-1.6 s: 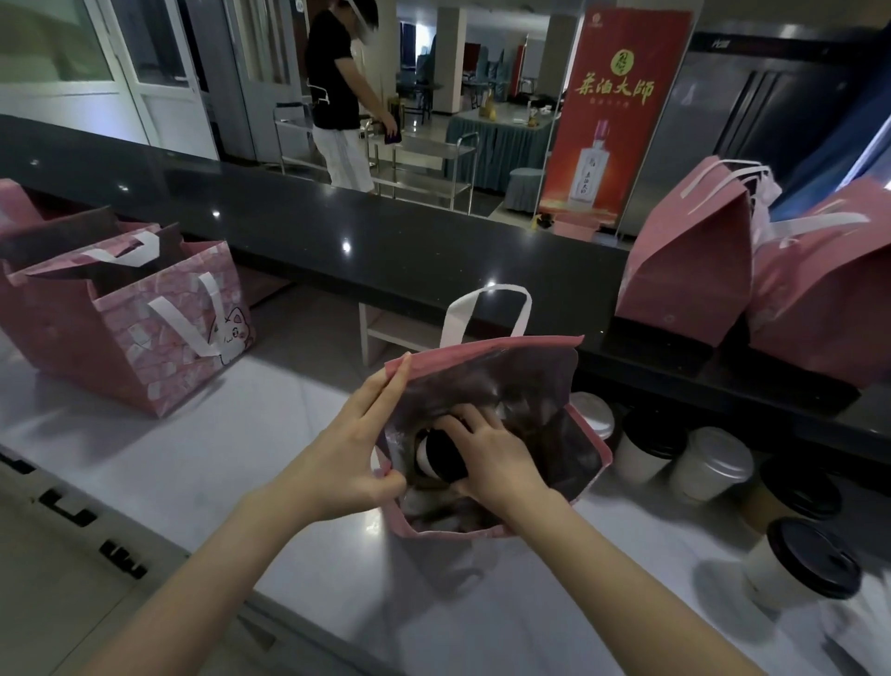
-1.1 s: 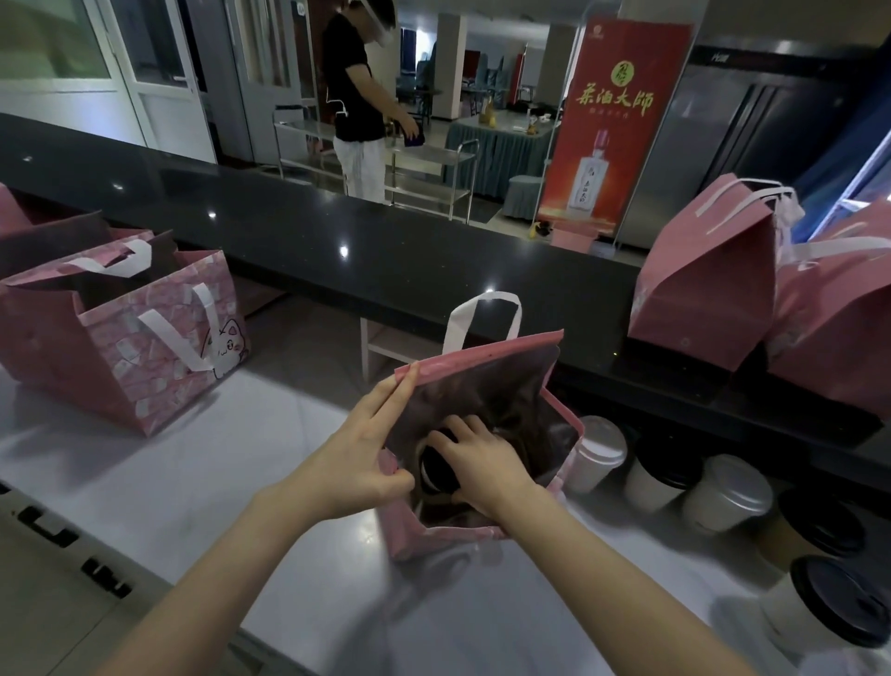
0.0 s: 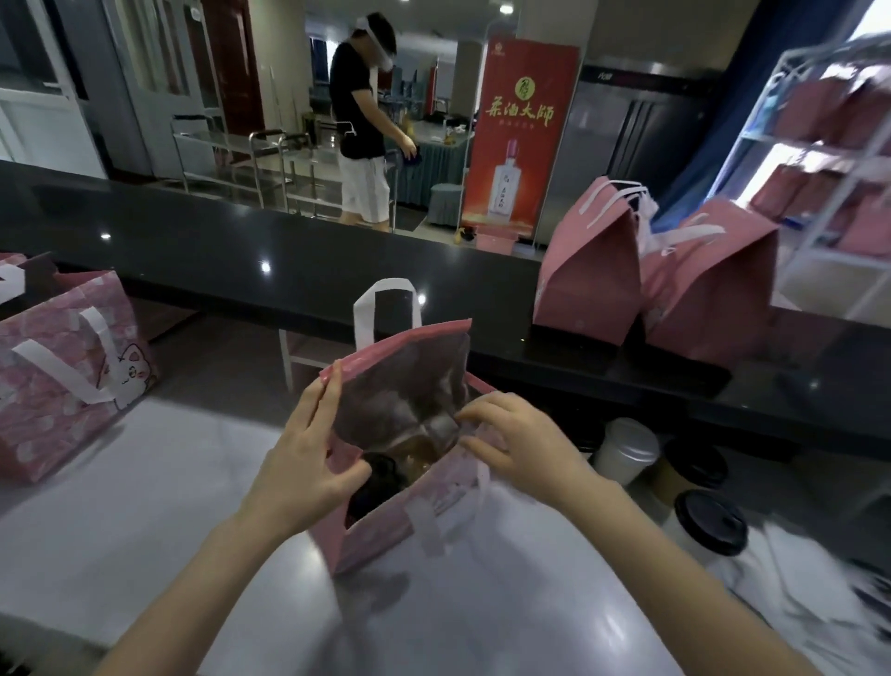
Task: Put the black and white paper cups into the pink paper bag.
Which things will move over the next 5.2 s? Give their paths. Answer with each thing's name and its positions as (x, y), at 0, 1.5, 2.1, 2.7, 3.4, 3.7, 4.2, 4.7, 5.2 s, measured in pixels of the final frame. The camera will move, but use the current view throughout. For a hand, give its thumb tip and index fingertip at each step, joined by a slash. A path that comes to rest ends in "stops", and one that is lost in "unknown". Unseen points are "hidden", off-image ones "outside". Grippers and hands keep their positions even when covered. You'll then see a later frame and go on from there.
pink patterned paper bag: (400, 453) (510, 510) (463, 493) (441, 462) (425, 447) (427, 445) (420, 434) (398, 444) (406, 471)
white paper cup with black lid: (703, 530) (722, 499) (504, 488) (449, 461) (438, 448) (434, 449) (421, 435) (379, 429) (379, 429)
left hand: (373, 458)/(340, 364) (479, 549)/(451, 427) (420, 520)/(410, 404) (386, 493)/(382, 384) (369, 476)/(363, 371) (372, 478)/(369, 373) (368, 446)/(341, 356) (367, 423)/(320, 349) (372, 437)/(343, 370)
right hand: (461, 439)/(456, 414) (672, 506)/(677, 415) (493, 491)/(473, 414) (465, 480)/(437, 418) (468, 469)/(434, 416) (463, 476)/(432, 426) (445, 463)/(420, 421) (461, 456)/(451, 450) (495, 458)/(481, 430)

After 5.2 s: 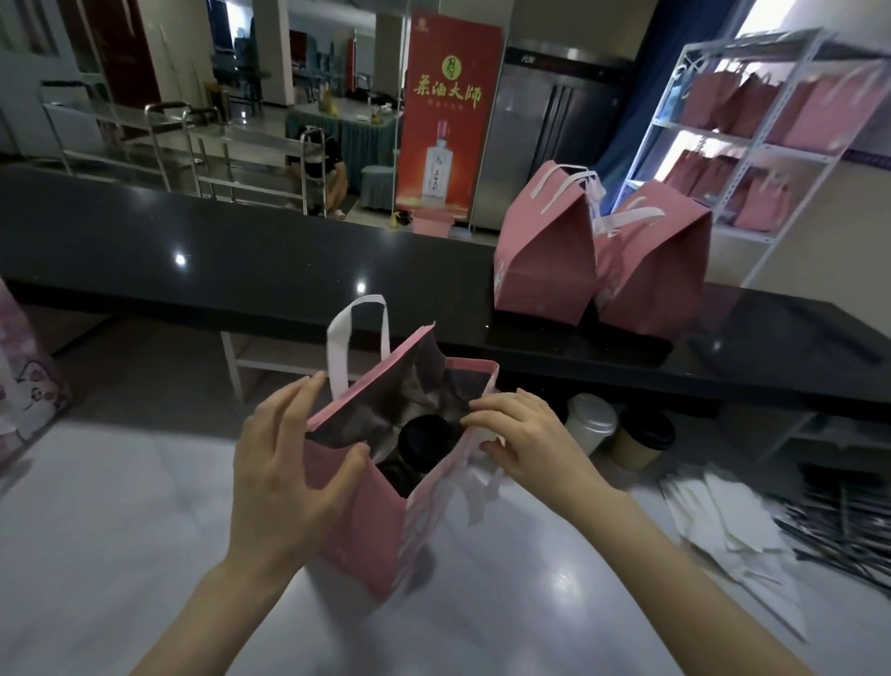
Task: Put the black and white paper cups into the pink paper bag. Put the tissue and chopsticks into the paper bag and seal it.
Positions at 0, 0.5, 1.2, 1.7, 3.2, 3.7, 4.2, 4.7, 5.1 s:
pink patterned paper bag: (397, 474) (304, 473) (304, 473) (304, 473) (399, 471) (404, 486) (370, 459) stops
white tissue: (743, 513) (743, 513) (735, 506) (740, 503) (384, 421) (411, 461) stops
left hand: (362, 445)/(320, 375) (656, 488)/(661, 473) (740, 544)/(744, 515) (742, 508)/(739, 506) (391, 472)/(350, 390) (386, 442)/(368, 406) (516, 422)/(512, 390) (805, 500)/(807, 482) (855, 546)/(854, 532)
right hand: (481, 449)/(465, 422) (691, 500)/(682, 481) (758, 545)/(737, 517) (769, 520)/(750, 508) (393, 410)/(391, 403) (440, 408)/(441, 410) (571, 433)/(565, 411) (841, 512)/(832, 498) outside

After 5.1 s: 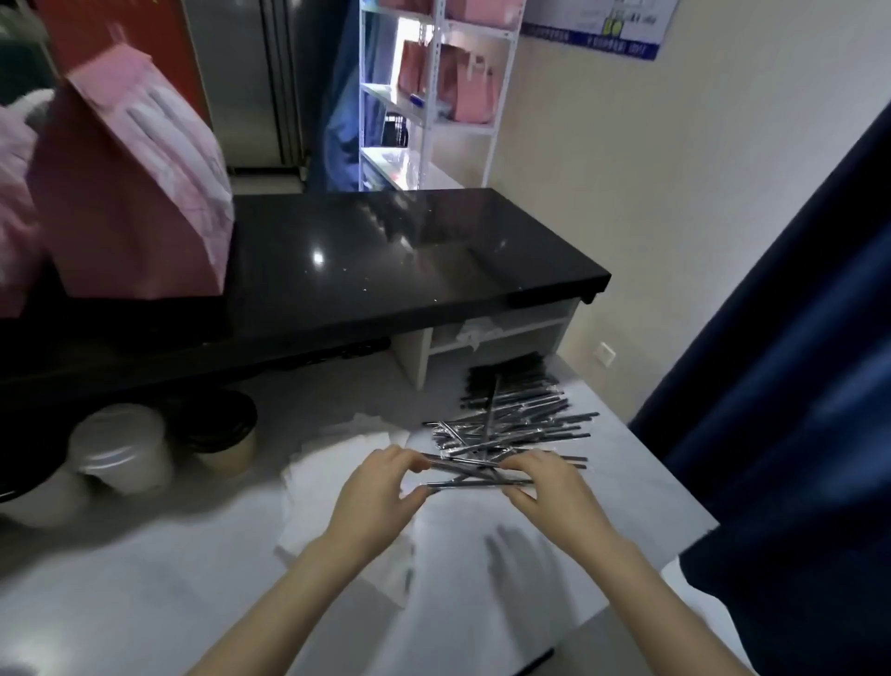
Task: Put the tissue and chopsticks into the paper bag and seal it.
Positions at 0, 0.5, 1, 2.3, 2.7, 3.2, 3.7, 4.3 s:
black wrapped chopsticks: (480, 484) (485, 474) (496, 477) outside hidden outside hidden hidden
left hand: (428, 484)/(430, 466) (473, 483)/(476, 448) (471, 499)/(474, 484) unknown
right hand: (504, 484)/(499, 462) (499, 478)/(493, 454) (513, 477)/(505, 472) outside outside outside outside outside

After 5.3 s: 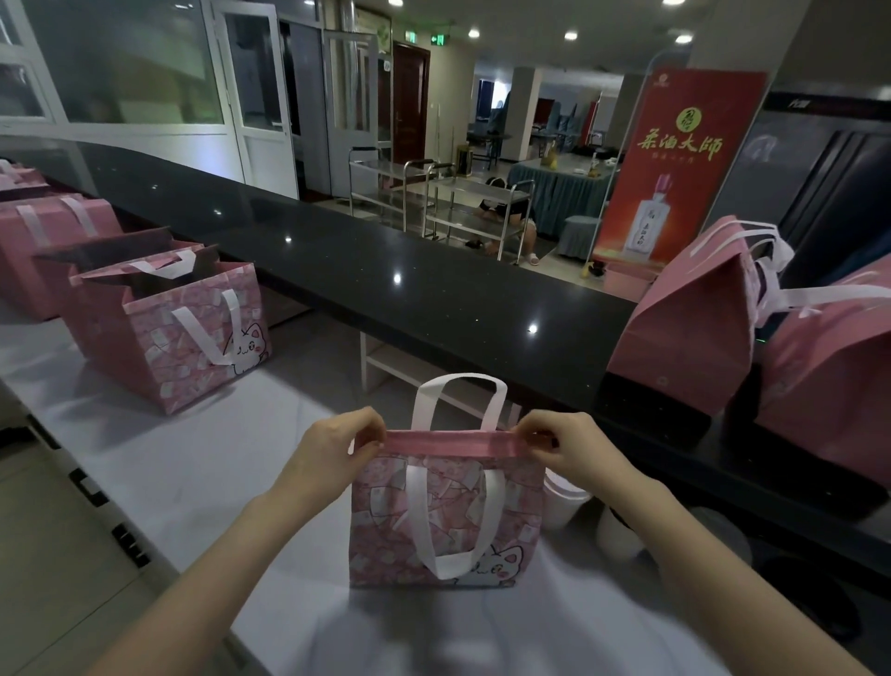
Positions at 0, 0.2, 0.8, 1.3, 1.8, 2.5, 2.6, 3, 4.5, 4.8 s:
pink patterned paper bag: (445, 510) (445, 510) (444, 516) (446, 513) (444, 516) (443, 517) (443, 516) (444, 515) (362, 517) (364, 408)
left hand: (377, 447)/(382, 443) (378, 445)/(377, 435) (378, 447)/(389, 432) (428, 446)/(414, 428) (429, 445)/(420, 433) (440, 457)/(450, 442) (435, 447)/(442, 425) (384, 451)/(386, 440) (333, 633)/(303, 563) (324, 534)/(291, 469)
right hand: (522, 448)/(513, 442) (525, 458)/(509, 437) (523, 462)/(519, 453) (503, 451)/(498, 433) (496, 454)/(509, 417) (474, 455)/(470, 440) (488, 450)/(485, 430) (525, 453)/(522, 446) (365, 632)/(399, 510) (392, 529)/(420, 412)

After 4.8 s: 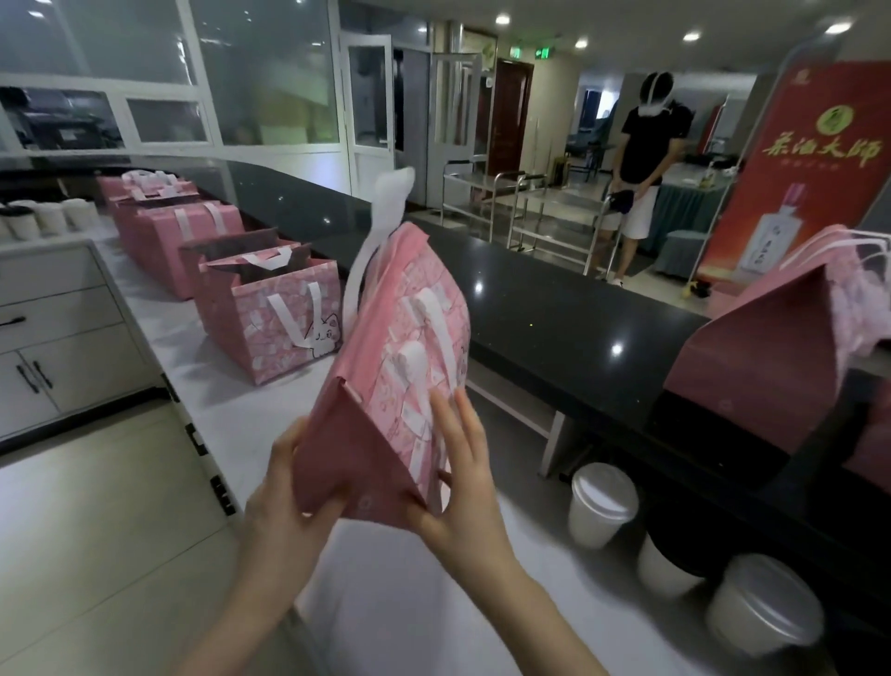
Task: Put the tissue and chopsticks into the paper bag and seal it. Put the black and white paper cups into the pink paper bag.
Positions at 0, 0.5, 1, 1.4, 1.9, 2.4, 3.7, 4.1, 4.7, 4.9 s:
pink patterned paper bag: (386, 383) (555, 284) (611, 300) (635, 291) stops
pink patterned paper bag: (276, 318) (276, 318) (276, 318) (276, 318) (276, 318) (276, 318) (283, 376) (360, 483) (475, 562) (497, 583)
left hand: (346, 493)/(318, 426) (510, 340)/(506, 264) (548, 336)/(569, 271) (563, 336)/(587, 275) (475, 339)/(484, 304) (267, 333)/(268, 313) (260, 329)/(263, 303) (324, 423)/(345, 389) (445, 503)/(470, 440) (470, 528)/(487, 458)
right hand: (399, 496)/(432, 391) (537, 351)/(590, 264) (603, 344)/(648, 271) (625, 335)/(670, 282) (534, 337)/(559, 302) (312, 336)/(323, 319) (276, 378)/(273, 372) (368, 507)/(357, 492) (513, 625)/(508, 608) (541, 649)/(539, 637)

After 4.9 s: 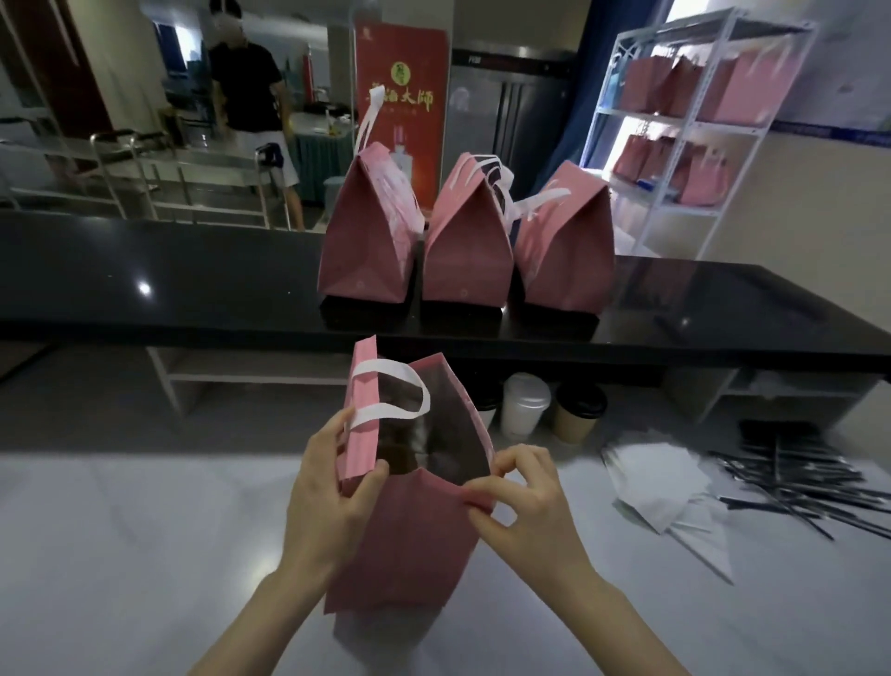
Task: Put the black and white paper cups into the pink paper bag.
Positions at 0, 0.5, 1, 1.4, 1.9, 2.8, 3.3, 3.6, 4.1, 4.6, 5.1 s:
pink patterned paper bag: (411, 495) (456, 495) (468, 490) (459, 488) (469, 477) (488, 485) (469, 479) (455, 481) (466, 480) (448, 482) (449, 476)
brown paper cup with black lid: (578, 411) (578, 411) (570, 401) (575, 407) (594, 393) (435, 511) (410, 519) (402, 520) (423, 487) stops
left hand: (384, 464)/(354, 409) (431, 454)/(406, 418) (392, 451)/(416, 437) (438, 463)/(400, 404) (435, 479)/(406, 380) (423, 522)/(431, 391) (401, 513)/(415, 396) (399, 497)/(404, 398) (422, 478)/(413, 392) (398, 475)/(394, 396) (399, 471)/(398, 393)
right hand: (468, 501)/(466, 494) (569, 453)/(555, 427) (571, 420)/(570, 385) (577, 428)/(575, 395) (613, 426)/(600, 360) (456, 529)/(411, 469) (420, 534)/(384, 483) (408, 526)/(370, 487) (547, 402)/(537, 387) (537, 419)/(530, 383) (527, 427)/(532, 400)

